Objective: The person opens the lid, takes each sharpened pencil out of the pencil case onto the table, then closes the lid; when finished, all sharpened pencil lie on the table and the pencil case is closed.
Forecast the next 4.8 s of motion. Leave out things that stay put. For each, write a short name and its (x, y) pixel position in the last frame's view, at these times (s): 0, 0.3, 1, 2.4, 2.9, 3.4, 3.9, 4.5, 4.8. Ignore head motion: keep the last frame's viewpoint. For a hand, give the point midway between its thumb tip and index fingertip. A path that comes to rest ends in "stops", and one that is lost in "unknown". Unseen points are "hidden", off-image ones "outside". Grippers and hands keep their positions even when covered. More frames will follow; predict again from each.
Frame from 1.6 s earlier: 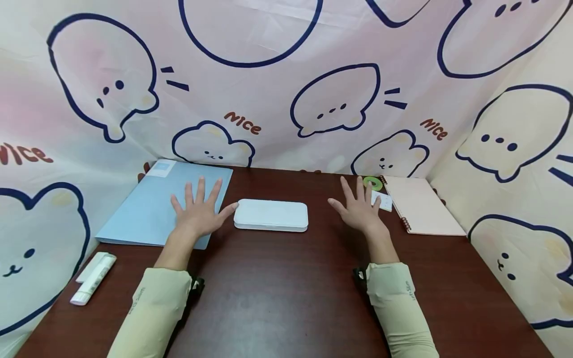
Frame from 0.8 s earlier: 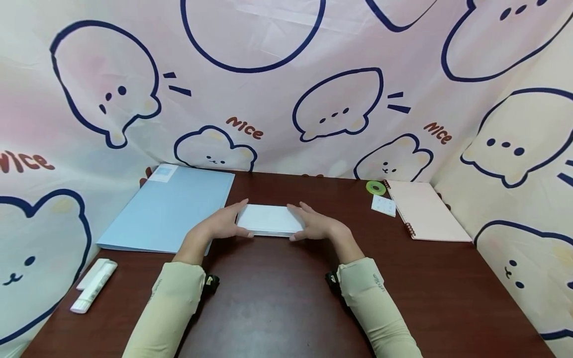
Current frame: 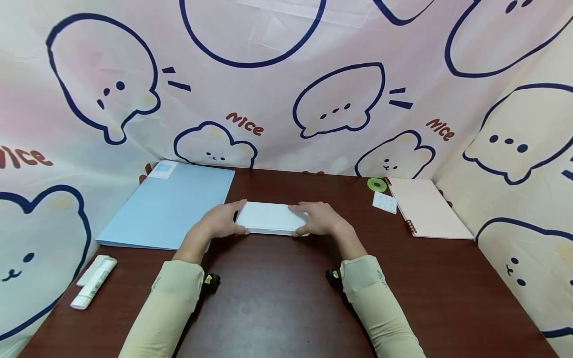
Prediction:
right hand: (285, 219) (286, 219) (287, 206) (291, 191) (289, 197) (287, 198) (288, 187) (292, 200) (293, 214)

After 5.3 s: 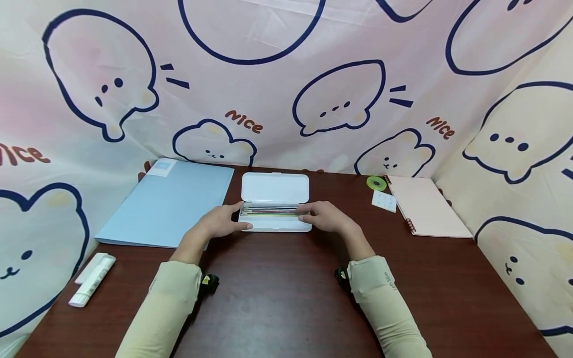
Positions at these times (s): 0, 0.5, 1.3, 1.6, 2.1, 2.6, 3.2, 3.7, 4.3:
yellow pencil: (271, 214) (271, 214) (271, 217) (277, 212) (310, 203) (340, 202) (355, 206) (352, 209) (347, 213)
right hand: (292, 215) (291, 219) (289, 219) (294, 212) (325, 204) (355, 204) (371, 208) (368, 212) (362, 215)

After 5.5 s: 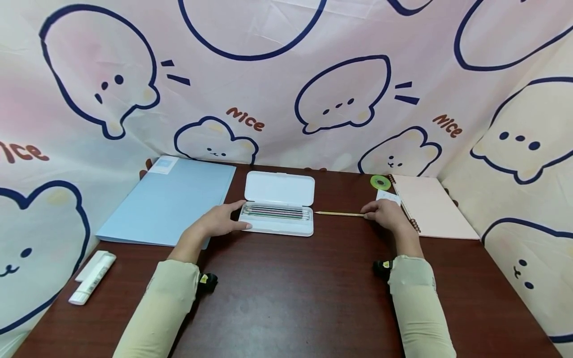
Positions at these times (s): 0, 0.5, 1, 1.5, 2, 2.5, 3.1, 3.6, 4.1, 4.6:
pink pencil: hidden hidden hidden hidden (273, 210) (273, 210) (273, 211) (275, 209) (292, 205) (315, 204)
right hand: (357, 214) (355, 206) (324, 201) (292, 208) (288, 212) (288, 214) (290, 214) (291, 212) (306, 207) (329, 206)

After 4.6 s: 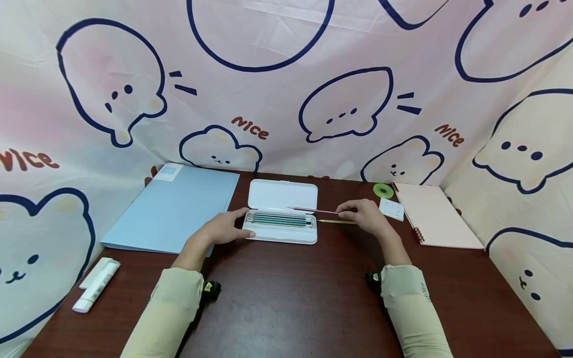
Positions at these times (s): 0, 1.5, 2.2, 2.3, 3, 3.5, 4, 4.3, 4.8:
pink pencil: (319, 211) (346, 221) (348, 219) (348, 219) (356, 221) stops
right hand: (333, 213) (362, 225) (362, 224) (362, 223) (351, 228) (337, 219) (302, 214) (291, 223) (288, 224)

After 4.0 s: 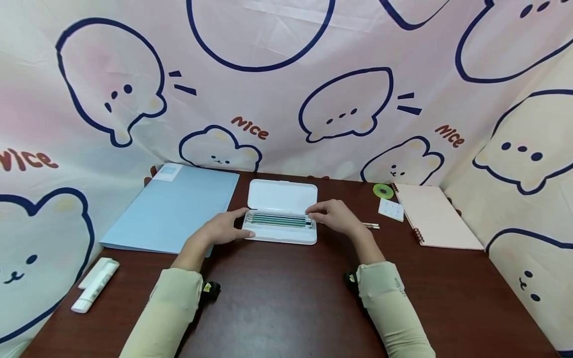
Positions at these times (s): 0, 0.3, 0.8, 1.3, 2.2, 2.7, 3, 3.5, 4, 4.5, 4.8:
teal green pencil: hidden hidden (276, 219) (276, 219) (278, 220) (278, 218) (277, 217) (279, 217) (299, 208) (348, 207) (355, 212)
right hand: (302, 215) (291, 223) (288, 225) (285, 228) (284, 230) (288, 220) (289, 222) (290, 224) (314, 215) (359, 216) (368, 219)

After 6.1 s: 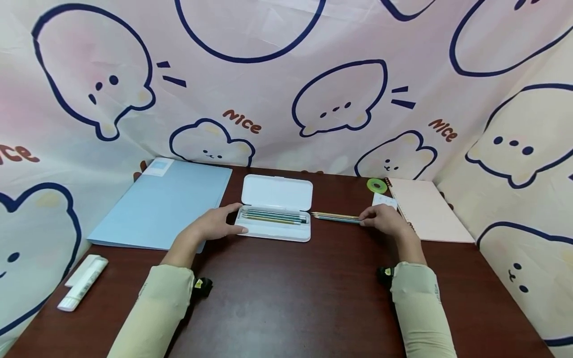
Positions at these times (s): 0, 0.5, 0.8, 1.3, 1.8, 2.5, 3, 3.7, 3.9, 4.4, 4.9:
teal green pencil: hidden hidden hidden (271, 216) (271, 216) (271, 216) (270, 217) (271, 213) (276, 210) (308, 205) (335, 209)
right hand: (355, 222) (357, 218) (356, 220) (331, 210) (288, 218) (284, 227) (283, 229) (285, 225) (287, 218) (322, 211) (346, 215)

